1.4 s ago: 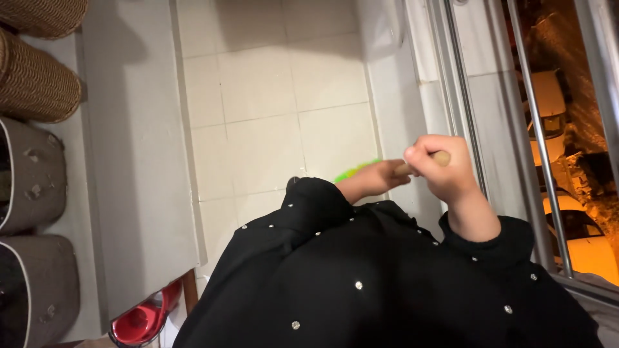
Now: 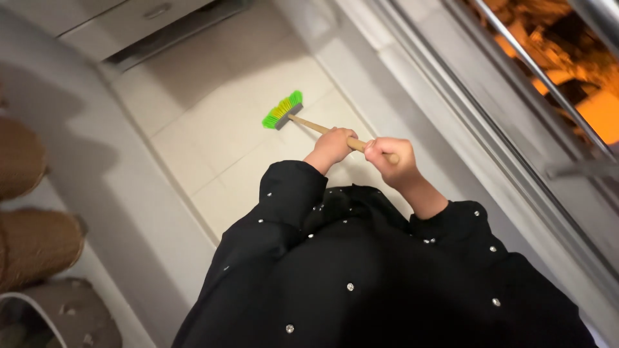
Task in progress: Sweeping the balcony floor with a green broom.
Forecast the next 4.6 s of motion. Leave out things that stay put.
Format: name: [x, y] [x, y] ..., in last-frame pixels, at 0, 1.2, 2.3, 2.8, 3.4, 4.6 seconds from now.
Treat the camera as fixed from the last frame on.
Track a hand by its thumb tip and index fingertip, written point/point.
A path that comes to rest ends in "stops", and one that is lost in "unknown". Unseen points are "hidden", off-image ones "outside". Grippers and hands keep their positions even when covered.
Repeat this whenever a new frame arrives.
green broom with wooden handle: [319, 129] [558, 306] [367, 247] outside [283, 298] outside
left hand: [356, 143]/[355, 138] [537, 319]/[549, 305] [409, 238]/[397, 233] [493, 342]/[487, 333] [323, 283]/[317, 276] [330, 318]/[328, 313]
right hand: [367, 148]/[371, 158] [555, 312]/[554, 327] [433, 277]/[435, 281] outside [318, 342]/[325, 341] outside

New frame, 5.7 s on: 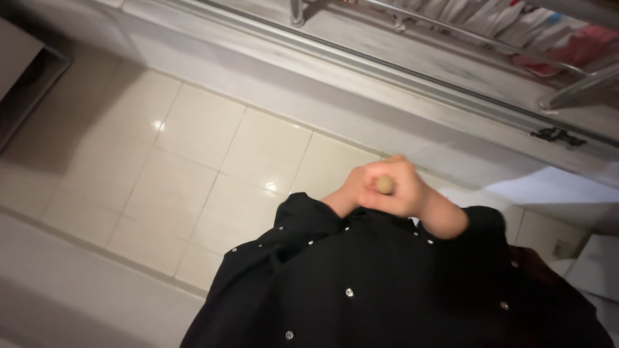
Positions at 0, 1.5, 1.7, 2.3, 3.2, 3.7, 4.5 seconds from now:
green broom with wooden handle: [384, 185] [442, 189] [491, 216] [461, 210] [422, 241] [453, 294] [588, 321]
left hand: [389, 185]/[384, 182] [414, 195]/[429, 194] [455, 227]/[469, 228] [424, 228]/[420, 221] [369, 252]/[380, 267] [404, 306]/[414, 311] [533, 326]/[531, 328]
right hand: [361, 196]/[377, 193] [382, 173]/[389, 181] [425, 204]/[434, 212] [414, 200]/[421, 219] [379, 229]/[375, 247] [414, 297]/[409, 310] [576, 317]/[575, 323]

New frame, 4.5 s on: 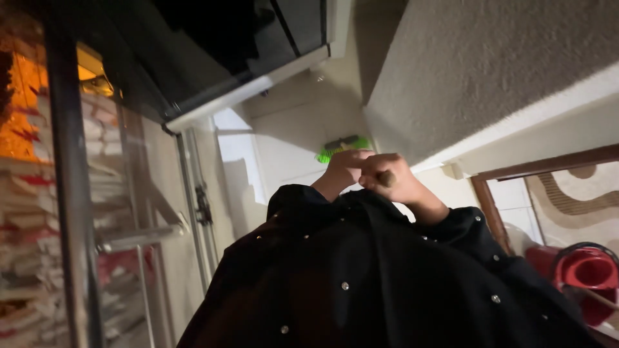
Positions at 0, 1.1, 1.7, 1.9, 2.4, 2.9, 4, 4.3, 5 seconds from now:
green broom with wooden handle: [348, 148] [332, 133] [348, 147] [361, 152] [395, 217] [429, 259] [437, 268] [419, 224] [361, 111]
left hand: [375, 166]/[375, 160] [373, 165]/[369, 158] [357, 158]/[359, 154] [368, 161]/[364, 161] [407, 214]/[394, 211] [432, 249]/[419, 244] [438, 253]/[422, 250] [420, 222]/[412, 214] [375, 141]/[374, 124]
right hand: [363, 182]/[368, 181] [354, 156]/[366, 161] [339, 156]/[347, 154] [361, 149]/[369, 152] [384, 268]/[399, 267] [433, 323]/[447, 326] [441, 330]/[458, 334] [452, 295]/[464, 299] [367, 144]/[374, 149]

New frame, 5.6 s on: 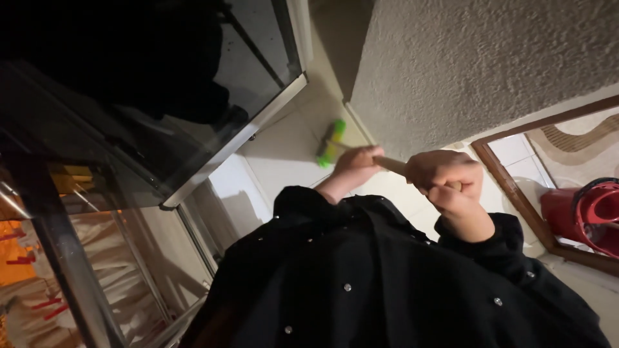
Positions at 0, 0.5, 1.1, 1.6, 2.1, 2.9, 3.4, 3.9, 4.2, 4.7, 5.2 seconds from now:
green broom with wooden handle: [379, 159] [310, 151] [333, 173] [340, 195] [343, 202] outside [406, 312] [297, 226] [314, 239] [369, 236] [346, 210]
left hand: [384, 162]/[378, 165] [338, 161]/[333, 161] [386, 177]/[384, 171] [389, 214]/[385, 207] [373, 210]/[371, 208] outside [438, 306]/[433, 299] [328, 242]/[320, 226] [359, 219]/[356, 216] [406, 239]/[408, 228] [374, 229]/[368, 209]
right hand: [430, 189]/[436, 193] [366, 179]/[362, 177] [421, 209]/[429, 217] [403, 240]/[405, 241] [379, 236]/[387, 235] outside outside [323, 263]/[336, 257] [383, 331]/[393, 326] [418, 297]/[431, 299] [385, 263]/[387, 257]

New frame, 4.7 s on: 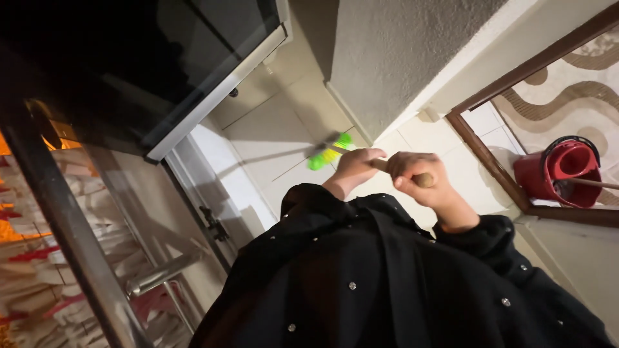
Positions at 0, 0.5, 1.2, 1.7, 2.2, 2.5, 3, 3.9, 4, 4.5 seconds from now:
green broom with wooden handle: [348, 153] [327, 143] [529, 255] [379, 198] [323, 159] [379, 198] [434, 227] [287, 141] [302, 149] [485, 246]
left hand: [384, 164]/[386, 155] [356, 167]/[349, 148] [505, 243]/[516, 221] [400, 205]/[398, 193] [345, 186]/[325, 158] [403, 187]/[402, 174] [466, 225]/[465, 219] [314, 197]/[302, 180] [323, 193]/[305, 173] [465, 235]/[467, 221]
right hand: [393, 182]/[405, 182] [366, 184]/[368, 179] outside/[616, 287] [437, 229]/[445, 231] [357, 178]/[359, 176] [465, 237]/[466, 237] [524, 270]/[528, 269] [320, 156]/[318, 155] [337, 158]/[337, 160] [552, 287]/[555, 283]

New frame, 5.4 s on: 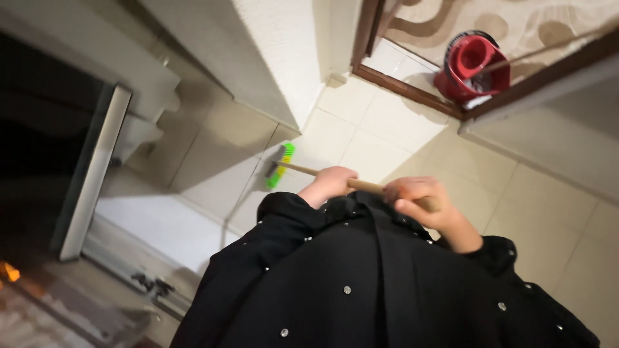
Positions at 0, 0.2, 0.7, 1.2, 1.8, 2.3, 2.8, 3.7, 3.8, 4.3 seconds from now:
green broom with wooden handle: [314, 172] [366, 164] [543, 241] outside outside outside outside outside [615, 222] outside
left hand: [355, 189]/[355, 183] [395, 199]/[400, 194] [506, 269]/[523, 272] [579, 339]/[586, 341] outside outside outside outside [608, 241]/[607, 229] outside
right hand: [395, 202]/[403, 209] [439, 224]/[450, 235] [537, 286]/[536, 296] [590, 344]/outside outside outside outside outside outside outside

